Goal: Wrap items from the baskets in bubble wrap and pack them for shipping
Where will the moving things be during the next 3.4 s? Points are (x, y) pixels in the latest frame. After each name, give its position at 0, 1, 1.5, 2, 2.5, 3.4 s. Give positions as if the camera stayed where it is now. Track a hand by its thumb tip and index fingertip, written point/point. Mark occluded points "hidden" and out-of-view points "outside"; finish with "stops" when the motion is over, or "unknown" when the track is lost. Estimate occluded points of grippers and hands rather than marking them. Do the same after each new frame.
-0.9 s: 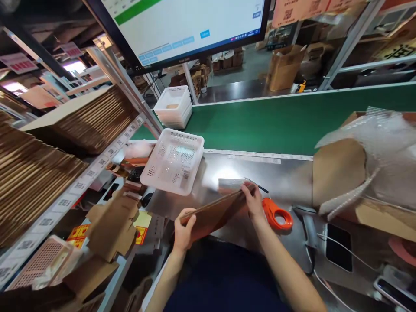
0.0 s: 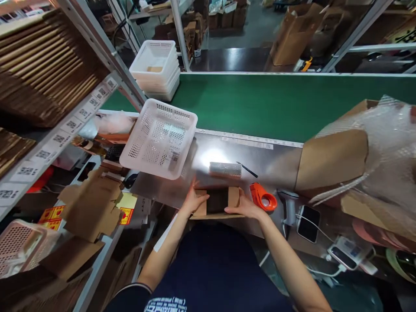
small brown cardboard box: (216, 203) (216, 201) (217, 202) (216, 203) (216, 203) (203, 209)
orange tape dispenser: (263, 198) (263, 198) (258, 195) (239, 172) (233, 176) (213, 202)
left hand: (209, 195)/(198, 178) (197, 200)/(198, 196) (199, 198)/(198, 188) (201, 195)/(198, 185) (201, 195)/(199, 186) (194, 193)/(194, 200)

